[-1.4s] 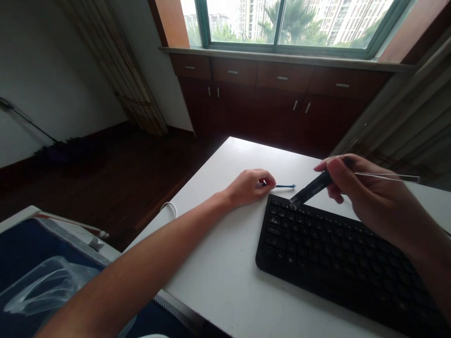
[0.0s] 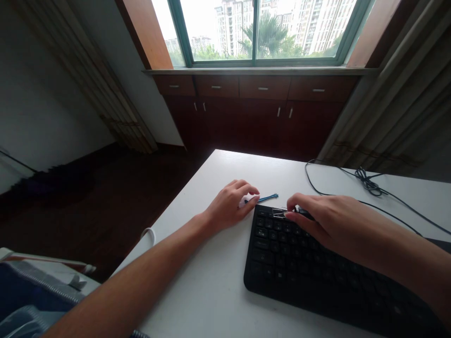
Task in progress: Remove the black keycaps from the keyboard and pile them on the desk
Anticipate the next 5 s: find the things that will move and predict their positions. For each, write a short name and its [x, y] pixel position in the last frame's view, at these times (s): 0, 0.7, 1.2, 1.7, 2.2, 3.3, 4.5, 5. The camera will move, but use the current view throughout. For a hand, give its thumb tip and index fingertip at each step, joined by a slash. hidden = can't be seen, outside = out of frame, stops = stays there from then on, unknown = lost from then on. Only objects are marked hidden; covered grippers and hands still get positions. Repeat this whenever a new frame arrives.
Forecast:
small blue and white brush: [261, 199] [265, 200] [256, 202] [253, 204] [252, 204] hidden [249, 208] hidden
black keycap puller with wire loops: [299, 211] [285, 222] [281, 214] [274, 214] [279, 210] [291, 192] [260, 205] [272, 201]
left hand: [258, 199]/[260, 196] [268, 213]/[275, 211] [265, 202]/[269, 203] [265, 203]/[266, 206] [266, 205]/[265, 210] [261, 197]/[258, 207] [269, 228]/[267, 211] [280, 224]/[271, 209]
right hand: [290, 214]/[291, 217] [293, 225]/[288, 223] [285, 219]/[286, 215] [285, 210]/[284, 216] [278, 210]/[283, 211] [277, 211]/[281, 213] [270, 214]/[274, 214] [273, 211]/[275, 213]

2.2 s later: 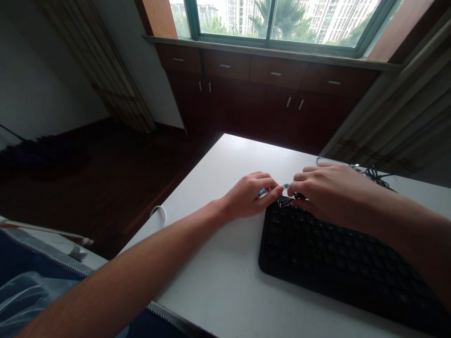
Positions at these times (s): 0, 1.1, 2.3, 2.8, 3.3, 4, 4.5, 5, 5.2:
small blue and white brush: [269, 191] hidden [266, 194] hidden hidden hidden [283, 194] stops
black keycap puller with wire loops: [295, 199] [311, 182] [278, 192] [289, 189] [282, 187] [284, 188] [310, 170] [305, 184] [306, 185]
left hand: [283, 192]/[279, 197] [277, 184]/[271, 195] [284, 215]/[281, 199] [295, 213]/[285, 198] [290, 206]/[282, 209] [289, 206]/[283, 208] [299, 208]/[299, 197] [278, 207]/[284, 200] [278, 204]/[279, 200]
right hand: [294, 199]/[299, 200] [295, 199]/[299, 201] [289, 201]/[291, 202] [291, 198]/[291, 201] [285, 194]/[286, 197] [286, 197]/[286, 201] [306, 178]/[299, 181] [301, 191]/[297, 194] [302, 192]/[298, 194]

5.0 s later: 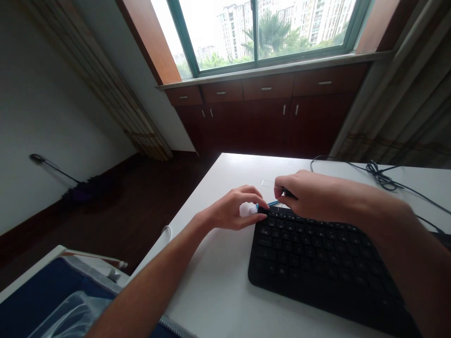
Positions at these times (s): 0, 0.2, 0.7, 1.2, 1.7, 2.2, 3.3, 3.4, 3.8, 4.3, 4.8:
black keycap puller with wire loops: [288, 192] [289, 194] [290, 192] [290, 197] [287, 201] [282, 203] [282, 196] [283, 197] [282, 200] [281, 202] [277, 205]
black keycap: [263, 211] [265, 211] [260, 197] stops
left hand: [264, 218]/[271, 211] [265, 215]/[267, 211] [258, 196]/[258, 195] [254, 207]/[257, 205] [263, 202]/[270, 195] [263, 203]/[271, 198] [263, 203]/[271, 199] [263, 202]/[271, 198] [263, 204]/[272, 200] [282, 220]/[284, 199] [285, 215]/[282, 219]
right hand: [284, 200]/[282, 203] [286, 201]/[284, 203] [285, 198]/[288, 201] [283, 204]/[284, 206] [280, 207]/[283, 211] [273, 211]/[281, 217] [269, 205]/[282, 207] [270, 206]/[286, 209] [274, 208]/[285, 211] [276, 208]/[275, 209] [279, 210]/[289, 216]

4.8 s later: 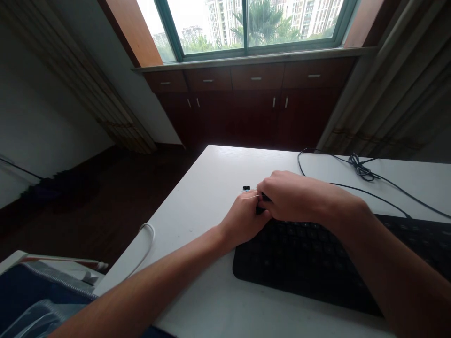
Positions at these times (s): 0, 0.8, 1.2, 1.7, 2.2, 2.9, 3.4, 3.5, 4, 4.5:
black keycap puller with wire loops: [264, 197] [297, 172] [286, 174] [267, 184] [263, 186] [258, 188] [264, 188] [265, 188] [271, 188] [299, 179]
left hand: [272, 207]/[269, 211] [286, 222]/[286, 215] [254, 190]/[254, 187] [252, 189]/[258, 185] [253, 191]/[259, 189] [254, 194]/[259, 189] [255, 193]/[260, 190] [255, 193]/[261, 190] [260, 200]/[267, 201] [260, 200]/[272, 201]
right hand: [266, 202]/[276, 208] [282, 186]/[281, 173] [257, 159]/[261, 166] [250, 172]/[260, 182] unknown

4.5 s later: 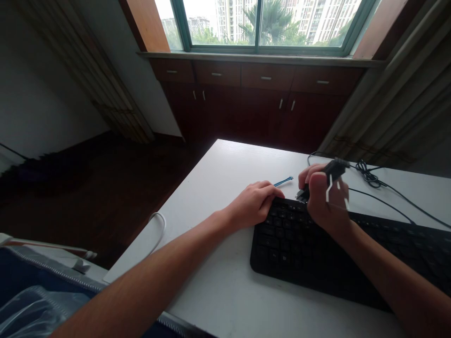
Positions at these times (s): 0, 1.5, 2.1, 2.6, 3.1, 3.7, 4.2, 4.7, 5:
small blue and white brush: [279, 184] [303, 184] stops
black keycap puller with wire loops: [323, 178] [319, 176] [301, 186] [322, 179] [306, 184] [291, 192] [308, 191] [321, 179] [319, 178]
left hand: [275, 197]/[285, 200] [261, 181]/[263, 178] [260, 188]/[264, 186] [269, 189]/[275, 186] [275, 198]/[278, 196] [275, 199]/[278, 197] [275, 199]/[279, 199] [281, 198]/[288, 195] [291, 210]/[293, 207]
right hand: [307, 177]/[302, 185] [310, 162]/[312, 181] [299, 192]/[296, 191] [303, 173]/[307, 187] [289, 193]/[291, 186] [283, 205]/[290, 200] [291, 198]/[295, 195] [308, 180]/[310, 182] [306, 179]/[306, 180]

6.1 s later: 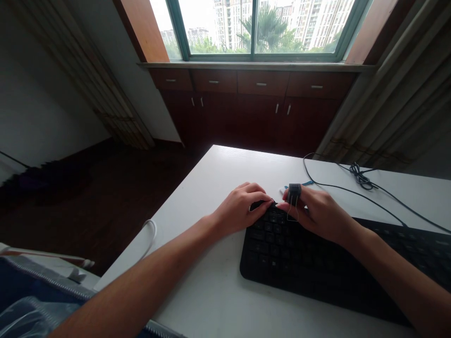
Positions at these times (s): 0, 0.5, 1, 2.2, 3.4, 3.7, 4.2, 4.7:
black keycap puller with wire loops: [293, 195] [311, 191] [294, 191] [308, 198] [319, 179] [315, 183] [312, 186] [306, 190]
left hand: [269, 205]/[273, 204] [276, 213]/[276, 204] [271, 207]/[275, 204] [294, 231]/[300, 208] [265, 191]/[266, 187] [258, 189]/[260, 183] [257, 202]/[262, 201] [256, 202]/[261, 201]
right hand: [282, 208]/[285, 202] [294, 197]/[298, 195] [283, 207]/[284, 200] [293, 205]/[294, 201] [312, 174]/[309, 182] [310, 174]/[306, 186] [310, 170]/[302, 185] [305, 180]/[296, 190]

